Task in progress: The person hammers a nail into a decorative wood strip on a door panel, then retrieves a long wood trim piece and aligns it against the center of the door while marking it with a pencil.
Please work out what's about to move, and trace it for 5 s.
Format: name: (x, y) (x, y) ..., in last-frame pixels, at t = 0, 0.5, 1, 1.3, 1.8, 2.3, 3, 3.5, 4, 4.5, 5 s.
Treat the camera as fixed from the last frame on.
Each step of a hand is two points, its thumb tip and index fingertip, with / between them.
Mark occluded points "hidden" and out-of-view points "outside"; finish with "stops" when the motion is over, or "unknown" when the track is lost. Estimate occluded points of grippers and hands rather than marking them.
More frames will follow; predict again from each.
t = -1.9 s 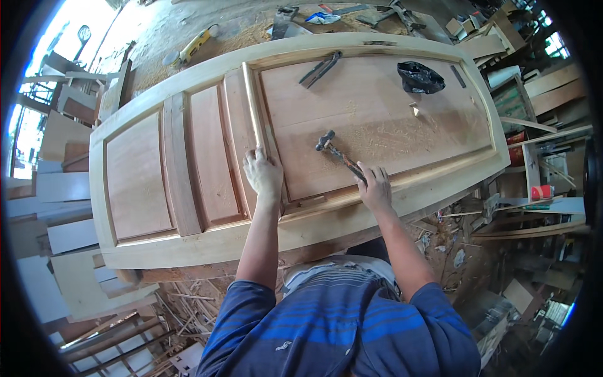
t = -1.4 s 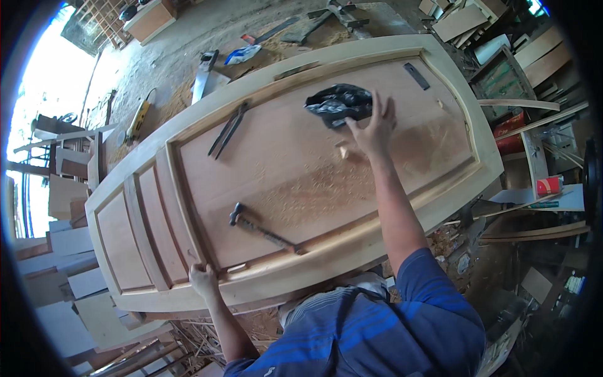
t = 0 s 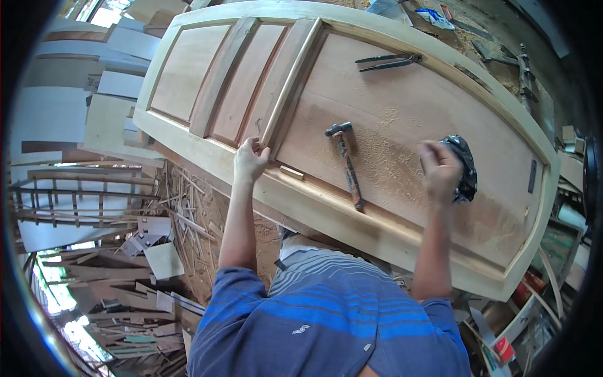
ball-peen hammer: (348, 164) (348, 164) (362, 157) (294, 156) (285, 162) (305, 167) (290, 164) (271, 160) stops
left hand: (267, 149)/(259, 141) (288, 195)/(291, 190) (249, 164)/(248, 162) (246, 152)/(244, 149) (249, 151)/(247, 148) (267, 142)/(267, 138) (267, 141)/(266, 137) (271, 144)/(267, 133) (272, 146)/(263, 125) stops
right hand: (423, 147)/(422, 144) (298, 196)/(297, 190) (365, 178)/(376, 177) (301, 181)/(310, 174) (292, 186)/(296, 169) (303, 193)/(315, 179) (294, 189)/(301, 174) (280, 186)/(285, 167) (281, 185)/(284, 166) (277, 184)/(282, 165) (282, 185)/(288, 166)

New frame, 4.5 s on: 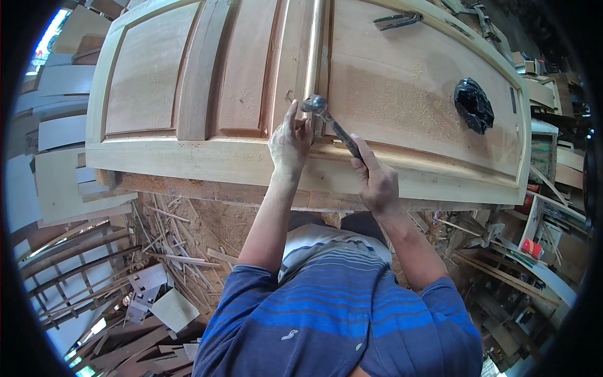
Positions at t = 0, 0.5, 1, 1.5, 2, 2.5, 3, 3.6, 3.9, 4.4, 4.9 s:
ball-peen hammer: (336, 129) (333, 131) (349, 129) (333, 125) (317, 108) (349, 132) (354, 136) (335, 130) (334, 130) (348, 129) (331, 132)
left hand: (307, 123)/(293, 99) (306, 125)/(293, 101) (295, 140)/(293, 137) (299, 143)/(300, 141) (294, 146)/(299, 139) (301, 160)/(299, 145) (292, 160)/(293, 145) (298, 158)/(299, 144) stops
right hand: (352, 159)/(354, 135) (352, 160)/(353, 137) (361, 161)/(364, 138) (357, 149)/(354, 123) (347, 116)/(328, 100) (361, 160)/(365, 139) (363, 168)/(369, 142) (354, 161)/(350, 135) (353, 160)/(349, 136) (360, 164)/(362, 140) (352, 162)/(348, 137)

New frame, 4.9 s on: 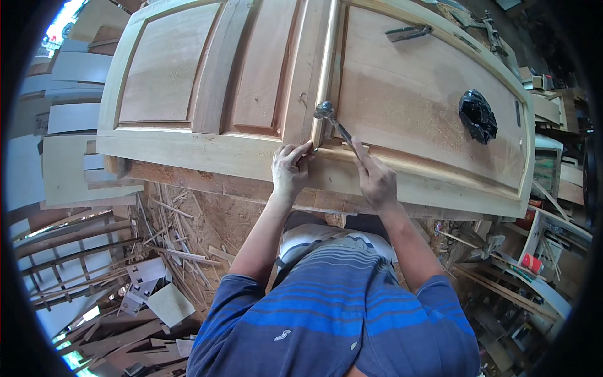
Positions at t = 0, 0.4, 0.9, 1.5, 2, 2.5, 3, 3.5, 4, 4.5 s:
ball-peen hammer: (342, 131) (357, 127) (343, 134) (341, 136) (347, 132) (341, 140) (374, 126) (377, 132) stops
right hand: (360, 162)/(357, 138) (363, 164)/(366, 138) (360, 166)/(355, 143) (359, 165)/(353, 142) (362, 166)/(361, 143) (358, 171)/(353, 147) (370, 154)/(368, 134) (323, 175)/(313, 154) (322, 162)/(327, 143) (323, 161)/(329, 160)

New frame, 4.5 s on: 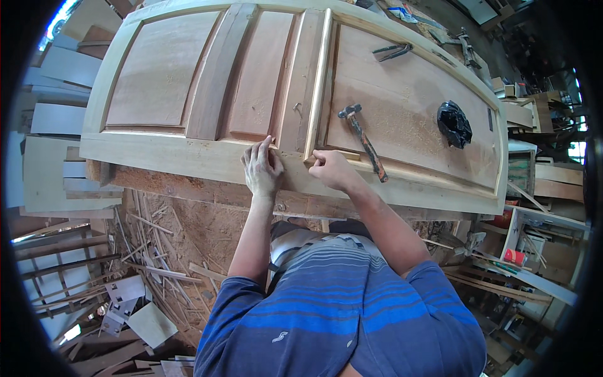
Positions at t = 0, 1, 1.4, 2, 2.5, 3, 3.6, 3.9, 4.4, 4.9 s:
ball-peen hammer: (364, 141) (364, 141) (364, 141) (364, 141) (364, 141) (354, 142) (379, 151) (387, 149) stops
black plastic bag: (454, 123) (454, 123) (454, 123) (454, 123) (454, 123) (454, 123) (454, 123) (457, 124) (449, 126) (440, 139)
left hand: (272, 152)/(269, 136) (271, 152)/(268, 136) (270, 152)/(268, 136) (269, 153)/(269, 136) (286, 144)/(282, 134) (299, 140)/(291, 142) (296, 138)/(287, 142) (295, 140)/(289, 141) (288, 112)/(280, 114) (294, 115)/(290, 115)
right hand: (316, 170)/(320, 169) (319, 163)/(307, 161) (318, 184)/(311, 152) (325, 185)/(319, 160) (325, 179)/(319, 152) (349, 181)/(343, 163) (411, 165)/(405, 149) (443, 140)/(444, 131) (430, 139)/(431, 125) (400, 144)/(406, 130)

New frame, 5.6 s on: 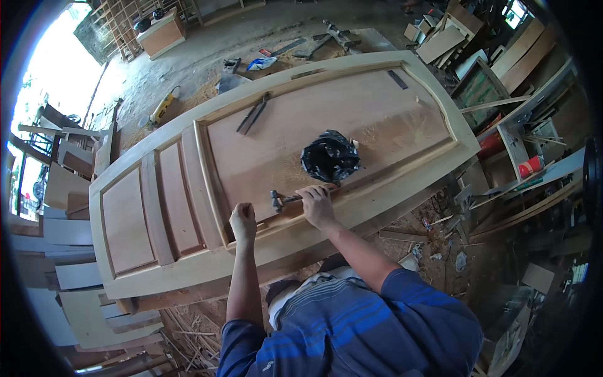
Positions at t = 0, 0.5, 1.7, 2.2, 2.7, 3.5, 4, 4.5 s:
left hand: (250, 207)/(249, 204) (259, 291)/(257, 290) outside outside outside outside outside unknown
right hand: (304, 200)/(299, 191) (308, 197)/(304, 188) (158, 323)/(156, 316) outside outside unknown

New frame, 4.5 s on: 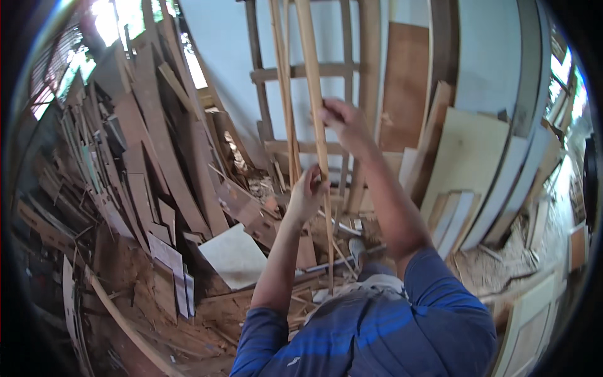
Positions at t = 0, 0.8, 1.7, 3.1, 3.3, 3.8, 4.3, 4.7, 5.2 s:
long thin wood trim strip: (316, 99) (406, 202) (416, 265) outside outside outside outside outside outside
left hand: (326, 182)/(319, 167) (459, 231)/(454, 221) outside/(436, 374) outside outside unknown
right hand: (320, 112)/(316, 105) (438, 281)/(436, 271) outside unknown

